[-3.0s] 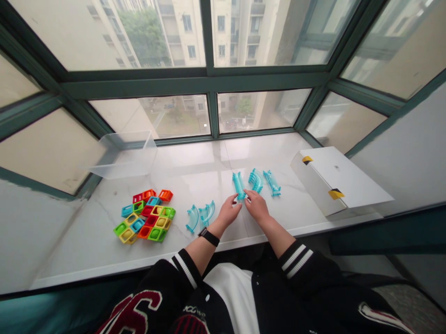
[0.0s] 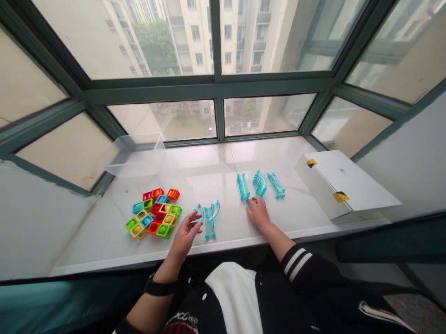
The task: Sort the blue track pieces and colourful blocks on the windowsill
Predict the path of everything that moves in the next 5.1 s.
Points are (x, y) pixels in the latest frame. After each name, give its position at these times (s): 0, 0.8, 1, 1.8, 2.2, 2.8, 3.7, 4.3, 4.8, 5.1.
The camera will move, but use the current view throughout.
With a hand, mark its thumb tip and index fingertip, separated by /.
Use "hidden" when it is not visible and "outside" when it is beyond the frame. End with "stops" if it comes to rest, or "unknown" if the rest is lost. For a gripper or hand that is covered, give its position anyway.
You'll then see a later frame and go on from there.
curved translucent blue track piece: (199, 213) (198, 216) (194, 217) (228, 210) (237, 203) (261, 182) stops
left hand: (200, 222)/(198, 212) (196, 229)/(197, 222) (195, 227)/(193, 220) (228, 225)/(225, 216) (237, 226)/(236, 211) (257, 201)/(257, 187) (262, 193)/(260, 181) (261, 193)/(260, 181) (259, 193)/(258, 181) (244, 193)/(243, 183)
right hand: (249, 207)/(246, 201) (251, 215)/(246, 210) (251, 215)/(246, 210) (233, 228)/(227, 221) (243, 218)/(240, 213) (265, 194)/(261, 191) (267, 187)/(263, 185) (267, 187)/(263, 185) (267, 188)/(263, 184) (267, 189)/(264, 181)

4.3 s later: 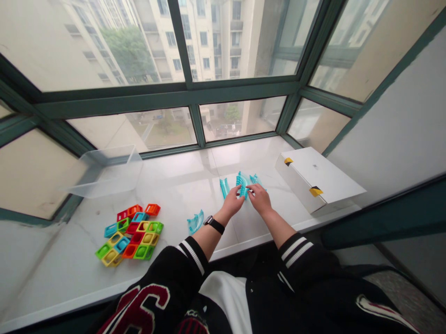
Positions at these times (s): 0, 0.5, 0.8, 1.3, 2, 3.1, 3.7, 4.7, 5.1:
curved translucent blue track piece: (199, 221) (199, 221) (199, 221) (199, 221) (198, 224) (213, 228) (212, 230) (212, 234) (212, 234)
straight translucent blue track piece: (192, 225) (192, 225) (192, 225) (192, 225) (190, 241) (191, 234) (190, 228) (224, 194) (225, 191)
left hand: (244, 196)/(242, 185) (242, 197)/(240, 185) (226, 200)/(225, 190) (176, 237)/(177, 234) (197, 255)/(194, 238) (186, 243)/(185, 236) (190, 237)/(190, 246) (222, 211)/(224, 205) (225, 207)/(226, 198)
right hand: (250, 191)/(245, 188) (250, 191)/(245, 188) (250, 192)/(246, 185) (241, 224)/(236, 218) (203, 238)/(197, 229) (223, 241)/(218, 235) (223, 237)/(219, 231) (231, 206)/(226, 201) (233, 199)/(228, 194)

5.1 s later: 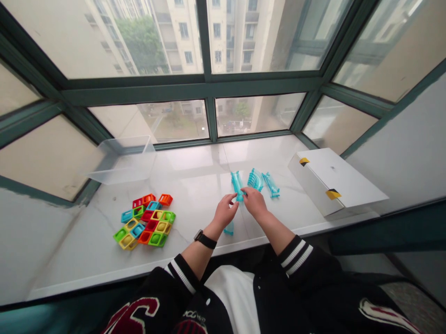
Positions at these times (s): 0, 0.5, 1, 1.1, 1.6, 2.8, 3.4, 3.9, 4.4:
curved translucent blue track piece: (229, 228) (229, 228) (229, 228) (229, 228) (229, 228) (229, 228) (229, 228) (224, 225) (228, 216)
left hand: (237, 203)/(239, 194) (237, 203)/(239, 192) (238, 203)/(239, 192) (238, 204)/(239, 192) (237, 204)/(239, 193) (238, 207)/(237, 193) (211, 230)/(212, 223) (222, 243)/(226, 233) (223, 240)/(230, 227)
right hand: (244, 195)/(240, 190) (245, 193)/(241, 188) (244, 193)/(240, 188) (244, 193)/(240, 188) (245, 194)/(240, 189) (246, 202)/(245, 189) (242, 223)/(236, 216) (232, 236)/(227, 234) (235, 228)/(230, 225)

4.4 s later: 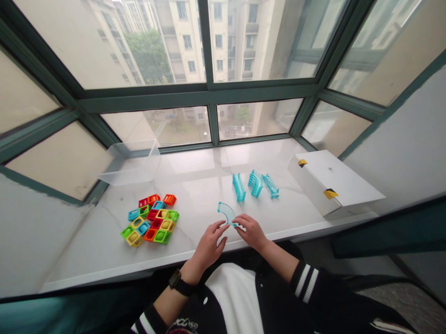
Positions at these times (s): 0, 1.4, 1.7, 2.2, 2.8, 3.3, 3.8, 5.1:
curved translucent blue track piece: (229, 212) (260, 174) (258, 177) (257, 178) stops
cluster of colourful blocks: (151, 221) (151, 221) (151, 221) (151, 221) (151, 221) (151, 221) (151, 221) (168, 220)
green square block: (161, 238) (161, 238) (161, 238) (161, 238) (161, 238) (161, 238) (161, 238) (181, 236)
yellow square block: (167, 225) (167, 225) (167, 225) (167, 225) (167, 225) (167, 225) (167, 225) (185, 225)
left hand: (224, 237)/(231, 225) (262, 191)/(256, 180) (262, 190)/(255, 180) (262, 191)/(255, 181) (261, 192)/(255, 181) (261, 192)/(254, 182) (215, 221)/(213, 222) (175, 213)/(166, 209)
right hand: (236, 226)/(231, 223) (265, 186)/(261, 184) (263, 186)/(260, 184) (263, 185)/(259, 184) (263, 186)/(258, 183) (263, 187)/(260, 181) (263, 221)/(258, 217) (262, 222)/(259, 220)

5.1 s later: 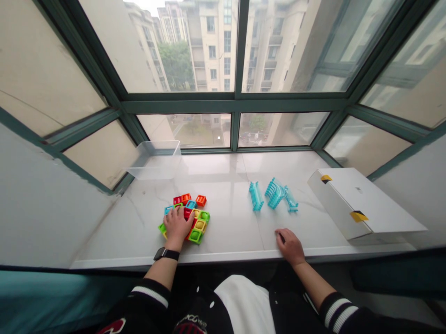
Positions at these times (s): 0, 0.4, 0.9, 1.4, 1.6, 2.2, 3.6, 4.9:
cluster of colourful blocks: (185, 219) (211, 223) (215, 227) stops
green square block: (195, 237) (224, 240) (234, 242) (234, 243) (234, 242) (242, 245) (247, 231) (269, 223)
yellow square block: (199, 225) (227, 228) (233, 230) stops
left hand: (192, 213)/(184, 207) (215, 218)/(206, 211) (215, 237)/(210, 223) (229, 233)/(234, 222) (229, 234)/(234, 224) (229, 234)/(235, 224) (243, 232)/(244, 223) (226, 226)/(226, 217)
right hand: (278, 235)/(275, 233) (278, 235)/(275, 233) (279, 235)/(275, 233) (243, 246)/(237, 240) (239, 251)/(234, 246) (248, 250)/(247, 248) (253, 239)/(254, 224) (267, 226)/(269, 216)

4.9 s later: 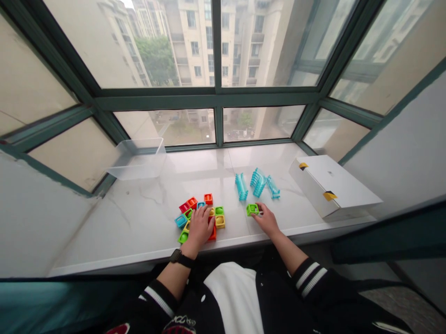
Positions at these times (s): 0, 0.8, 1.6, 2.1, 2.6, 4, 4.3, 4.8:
yellow square block: (220, 222) (220, 222) (220, 222) (220, 222) (226, 222) (229, 218) (235, 219) (249, 222)
left hand: (213, 217)/(213, 209) (214, 217)/(214, 209) (213, 217)/(213, 209) (213, 219)/(218, 211) (214, 219)/(218, 212) (232, 222)/(227, 214) (239, 228)/(236, 216) (247, 230)/(244, 221)
right hand: (252, 213)/(254, 204) (247, 212)/(248, 202) (249, 214)/(250, 203) (232, 229)/(227, 222) (232, 229)/(229, 227) (234, 226)/(235, 213) (240, 226)/(240, 212) (252, 230)/(249, 218)

